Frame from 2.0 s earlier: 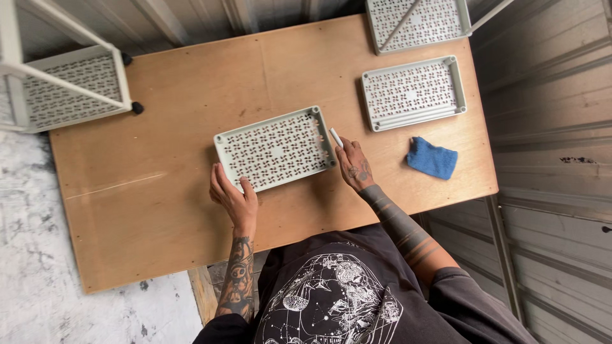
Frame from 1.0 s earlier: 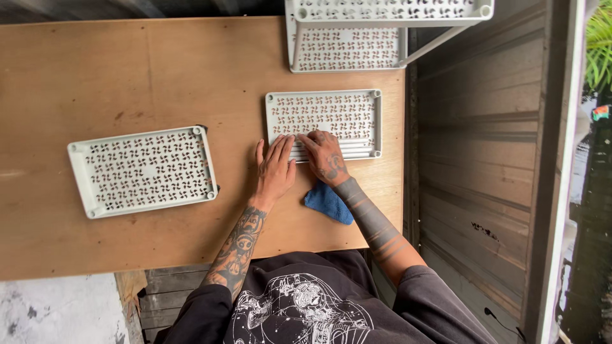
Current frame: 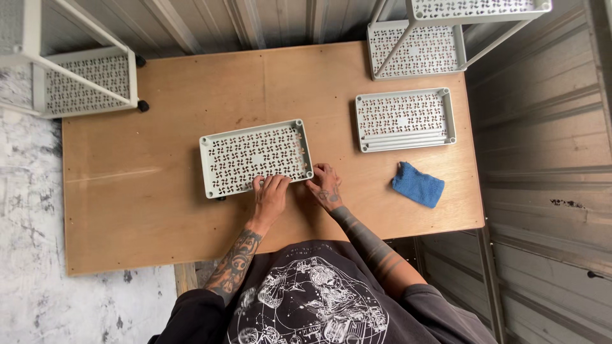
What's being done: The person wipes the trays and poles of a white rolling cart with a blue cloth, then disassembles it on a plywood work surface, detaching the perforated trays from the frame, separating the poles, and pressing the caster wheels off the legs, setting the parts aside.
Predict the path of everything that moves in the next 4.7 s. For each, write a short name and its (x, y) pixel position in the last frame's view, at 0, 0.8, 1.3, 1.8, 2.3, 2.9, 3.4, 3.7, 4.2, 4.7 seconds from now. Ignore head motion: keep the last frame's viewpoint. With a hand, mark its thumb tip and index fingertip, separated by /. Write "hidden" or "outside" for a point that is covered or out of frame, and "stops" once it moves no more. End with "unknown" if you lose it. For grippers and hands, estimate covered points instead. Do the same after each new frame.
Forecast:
white perforated tray: (257, 159) (243, 168) (246, 152) (252, 190) stops
black caster wheel: hidden (313, 167) (317, 151) (305, 164) hidden hidden (345, 161) (370, 137) (368, 110) (363, 110)
black caster wheel: hidden (299, 178) (302, 169) (300, 221) stops
black caster wheel: (221, 199) (194, 187) (193, 164) (202, 165) (211, 155) stops
black caster wheel: hidden (207, 190) (209, 177) (201, 218) (204, 208) stops
left hand: (283, 186)/(289, 180) (286, 157)/(292, 145) (298, 146)/(303, 127) (290, 163)/(295, 158) (296, 178)/(296, 162) (304, 179)/(302, 163) (335, 167)/(337, 145) (365, 149)/(366, 129) (353, 147)/(353, 133) (285, 179)/(288, 166)
right hand: (306, 182)/(308, 169) (301, 165)/(311, 170) (304, 146)/(315, 138) (293, 165)/(306, 163) (306, 174)/(306, 172) (319, 165)/(318, 160) (347, 167)/(344, 157) (367, 142)/(371, 132) (369, 120)/(368, 104) (313, 189)/(307, 173)

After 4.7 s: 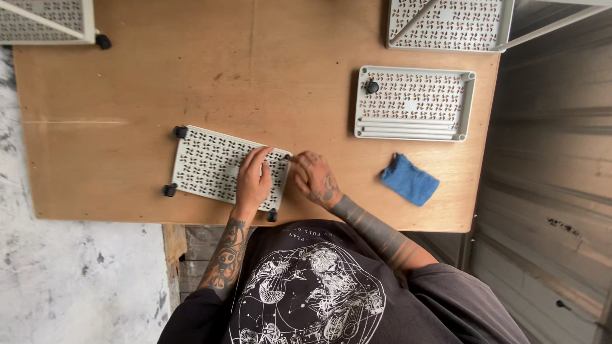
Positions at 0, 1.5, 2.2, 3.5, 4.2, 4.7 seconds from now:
white perforated tray: (230, 170) (237, 148) (228, 151) (245, 153) (256, 158) (253, 159)
black caster wheel: (272, 216) (296, 177) (357, 112) (371, 111) stops
black caster wheel: (180, 132) (180, 132) (180, 132) (192, 120) (215, 120) (259, 127)
left hand: (265, 163)/(270, 148) (278, 154)/(279, 142) (352, 143)/(355, 127) (210, 143)/(199, 125) (228, 138)/(214, 120) (228, 137)/(215, 119)
right hand: (296, 177)/(291, 158) (294, 181)/(294, 173) (365, 119)/(369, 100) (203, 125)/(200, 118) (232, 128)/(217, 121) (212, 124)/(201, 117)

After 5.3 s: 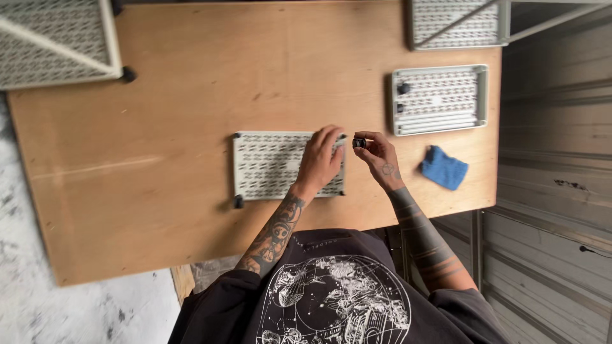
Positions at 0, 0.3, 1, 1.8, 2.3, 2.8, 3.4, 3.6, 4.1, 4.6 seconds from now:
white perforated tray: (290, 165) (290, 165) (290, 165) (289, 179) (289, 178) (292, 174) (292, 174) (292, 174) (292, 174) (283, 182)
black caster wheel: (359, 142) (410, 111) (402, 109) stops
black caster wheel: (238, 202) (238, 202) (238, 202) (241, 202) (251, 199) (266, 200) (365, 161) (394, 141) (400, 100) (402, 97)
left hand: (341, 149)/(340, 129) (400, 150)/(402, 127) (361, 167)/(362, 150) (238, 207)/(237, 184) (241, 207)/(244, 184) (239, 203)/(243, 180) (346, 175)/(360, 157) (373, 164)/(386, 145) (383, 170)/(394, 153) (320, 164)/(318, 142)
right hand: (357, 150)/(357, 136) (401, 119)/(408, 106) (373, 132)/(377, 119) (243, 208)/(244, 190) (250, 204)/(249, 189) (264, 201)/(263, 194) (357, 165)/(362, 151) (388, 145)/(395, 135) (397, 107)/(400, 93) (328, 156)/(329, 144)

